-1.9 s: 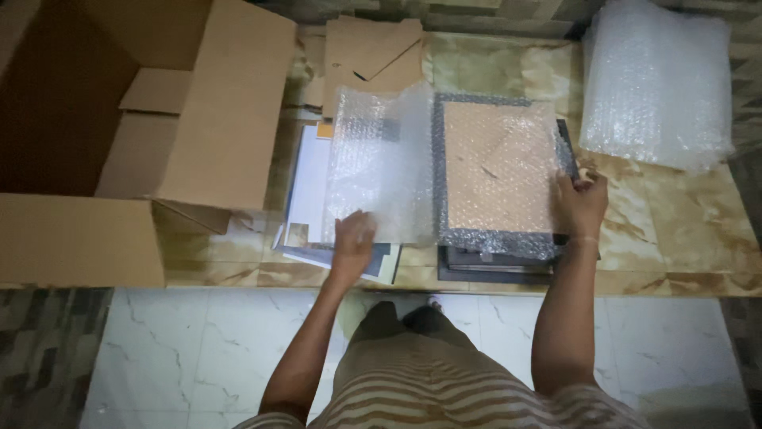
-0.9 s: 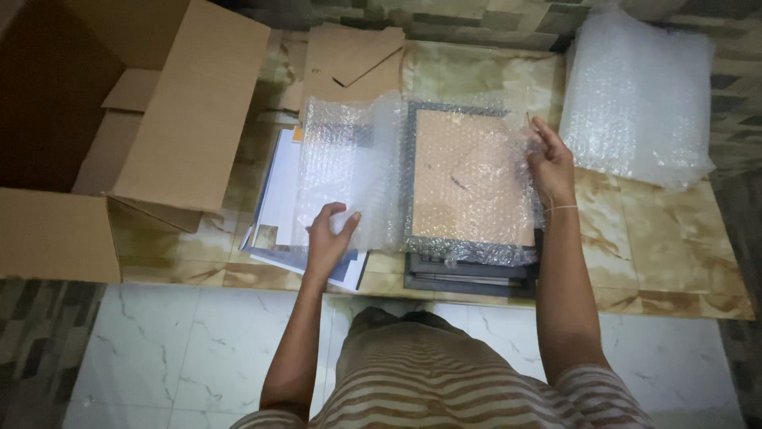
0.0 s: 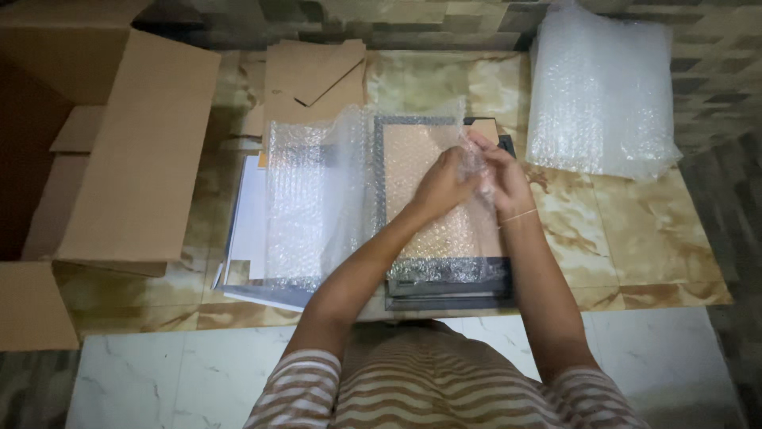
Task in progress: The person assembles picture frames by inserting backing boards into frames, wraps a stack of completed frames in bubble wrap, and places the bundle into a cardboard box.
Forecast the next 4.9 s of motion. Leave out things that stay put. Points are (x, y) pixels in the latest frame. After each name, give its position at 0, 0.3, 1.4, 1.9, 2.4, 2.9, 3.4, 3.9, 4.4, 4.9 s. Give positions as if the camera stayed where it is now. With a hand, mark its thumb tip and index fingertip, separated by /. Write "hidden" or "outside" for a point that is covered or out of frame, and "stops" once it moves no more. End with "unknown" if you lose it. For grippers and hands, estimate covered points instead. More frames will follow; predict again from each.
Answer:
long sheet of clear bubble wrap: (376, 193) (373, 197) (379, 192) (377, 192) (376, 194) (377, 194) (378, 194) (383, 198) (398, 202) (374, 201)
left hand: (484, 180)/(467, 155) (461, 147)/(456, 146) (450, 146)/(451, 139) (452, 151)/(453, 138) (460, 166)/(462, 142) (456, 163)/(454, 148) (450, 180)/(445, 161) (332, 208)/(326, 193) (281, 206)/(282, 191) (243, 185)/(261, 173)
right hand: (472, 186)/(474, 158) (472, 150)/(469, 126) (465, 124)/(463, 119) (484, 107)/(472, 116) (482, 139)/(486, 121) (491, 126)/(500, 110) (496, 126)/(502, 125) (497, 124)/(501, 121) (519, 129)/(521, 130) (508, 166)/(520, 145)

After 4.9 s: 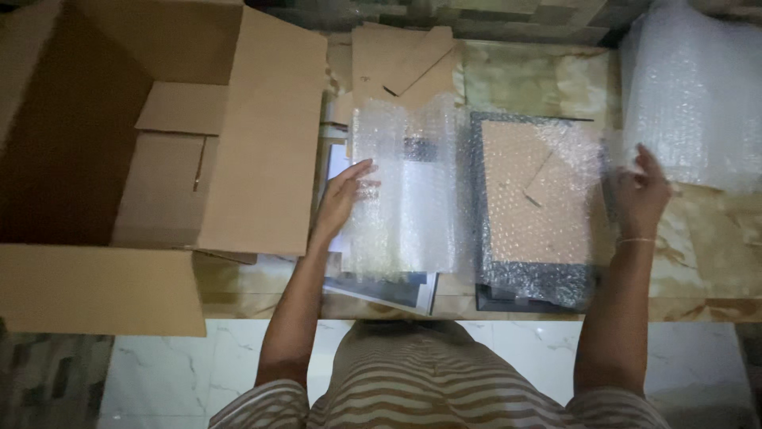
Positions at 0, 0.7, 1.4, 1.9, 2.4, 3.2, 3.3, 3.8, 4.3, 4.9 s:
long sheet of clear bubble wrap: (476, 197) (489, 201) (550, 186) (557, 123) (528, 152) (505, 153) (498, 156) (498, 159) (498, 159) (507, 157)
left hand: (356, 174)/(369, 162) (388, 216)/(397, 213) (415, 202)/(419, 182) (370, 119)/(381, 126) (321, 158)/(326, 145) (524, 225)/(507, 191) (522, 231)/(509, 199) (511, 236)/(505, 208) (517, 224)/(508, 207) (528, 242)/(517, 208)
right hand: (625, 169)/(640, 148) (664, 177)/(642, 161) (687, 135)/(696, 113) (728, 126)/(734, 144) (699, 141)/(711, 155) (657, 200)/(656, 208) (617, 231)/(617, 237) (593, 226)/(609, 223) (600, 228)/(606, 223) (608, 220)/(612, 213)

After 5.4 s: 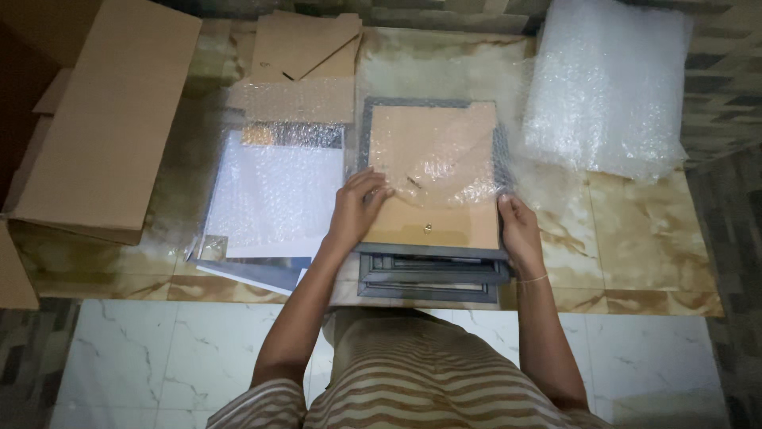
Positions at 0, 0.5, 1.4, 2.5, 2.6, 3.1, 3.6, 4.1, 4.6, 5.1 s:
long sheet of clear bubble wrap: (383, 137) (383, 130) (386, 115) (337, 122) (337, 122) (339, 128) (323, 110) (335, 114) (334, 115) (364, 135)
black picture frame with brown backing board: (432, 176) (442, 213) (444, 258) (319, 155) (318, 145) (316, 129) (300, 111) (298, 98) (297, 93) (286, 104)
left hand: (391, 194)/(388, 188) (388, 170)/(389, 165) (372, 142)/(383, 136) (258, 179)/(266, 180) (218, 188)/(208, 188) (243, 146)/(236, 141) (310, 101)/(319, 104) (270, 129)/(258, 114) (261, 125)/(260, 110) (236, 136)/(240, 119)
right hand: (504, 196)/(495, 198) (525, 226)/(509, 230) (539, 268)/(526, 274) (439, 180)/(431, 195) (438, 170)/(429, 185) (423, 149)/(418, 162) (406, 139)/(400, 149) (400, 128)/(394, 139) (398, 125)/(392, 135) (489, 147)/(525, 133)

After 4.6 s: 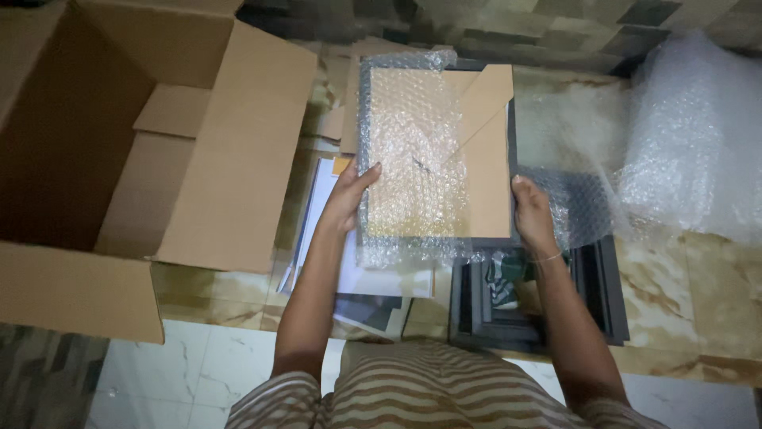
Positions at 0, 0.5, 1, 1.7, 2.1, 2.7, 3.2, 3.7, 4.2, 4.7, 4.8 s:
long sheet of clear bubble wrap: (450, 164) (472, 183) (499, 206) (503, 233) (500, 230) (463, 243) (443, 251) (438, 256) stops
black picture frame with brown backing board: (437, 153) (426, 161) (442, 185) (478, 231) (454, 223) (399, 219) (381, 234) (380, 242) stops
left hand: (374, 168)/(369, 150) (364, 188)/(363, 167) (378, 212)/(377, 191) (420, 240)/(417, 221) (397, 240)/(393, 221) (343, 237)/(342, 220) (325, 237)/(323, 219) (347, 254)/(326, 237) (386, 251)/(377, 241) (371, 244)/(370, 244) (363, 242)/(364, 243)
right hand: (517, 180)/(508, 189) (601, 205)/(645, 195) (699, 260)/(711, 262) (584, 244)/(587, 233) (618, 240)/(624, 240) (529, 228)/(541, 215) (431, 248)/(437, 237) (432, 251)/(444, 240) (435, 249)/(449, 239) (441, 233)/(443, 239) (445, 232)/(448, 236)

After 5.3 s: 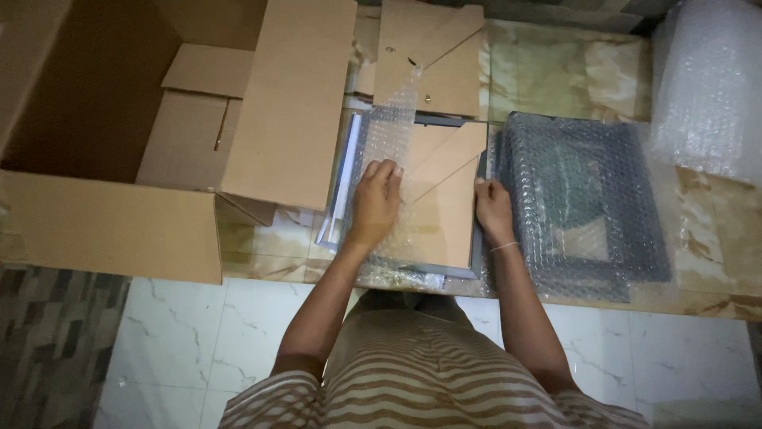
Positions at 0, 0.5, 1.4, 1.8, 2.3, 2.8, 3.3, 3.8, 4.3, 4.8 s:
left hand: (394, 170)/(399, 174) (396, 169)/(399, 172) (365, 158)/(372, 155) (415, 165)/(422, 167) (453, 176)/(455, 179) (456, 194)/(465, 190) (459, 197)/(477, 192) (472, 191)/(475, 192) (466, 187)/(480, 188) (463, 185)/(484, 177)
right hand: (481, 180)/(476, 188) (478, 174)/(482, 182) (500, 181)/(490, 193) (482, 178)/(473, 189) (479, 176)/(474, 189) (476, 193)/(477, 199) (485, 193)/(484, 199) (475, 201)/(479, 194) (624, 201)/(668, 210) (648, 193)/(650, 204)

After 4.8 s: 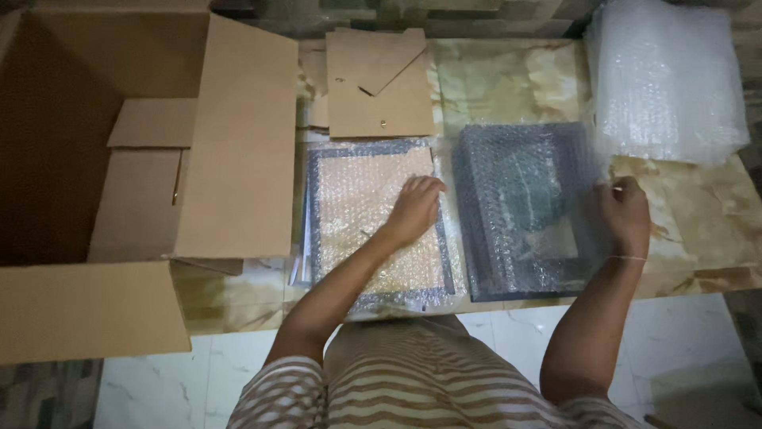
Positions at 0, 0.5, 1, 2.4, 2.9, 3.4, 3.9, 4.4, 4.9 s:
long sheet of clear bubble wrap: (452, 217) (392, 211) (386, 204) (379, 220) (377, 222) (379, 220) (380, 223) (442, 200) (497, 197)
black picture frame with brown backing board: (379, 223) (379, 223) (379, 223) (378, 224) (377, 224) (379, 222) (380, 226) (445, 201) (501, 199)
left hand: (429, 203)/(447, 193) (406, 186)/(389, 160) (355, 168)/(352, 148) (331, 188)/(323, 187) (312, 176)/(288, 176) (307, 174)/(289, 178) (311, 175)/(292, 178) (374, 155)/(372, 166) (442, 155)/(432, 163)
right hand: (602, 187)/(606, 197) (423, 206)/(413, 186) (461, 222)/(459, 209) (430, 200)/(435, 212) (427, 198)/(438, 212) (440, 181)/(435, 189) (449, 182)/(445, 192) (523, 163)/(513, 176) (561, 164)/(549, 177)

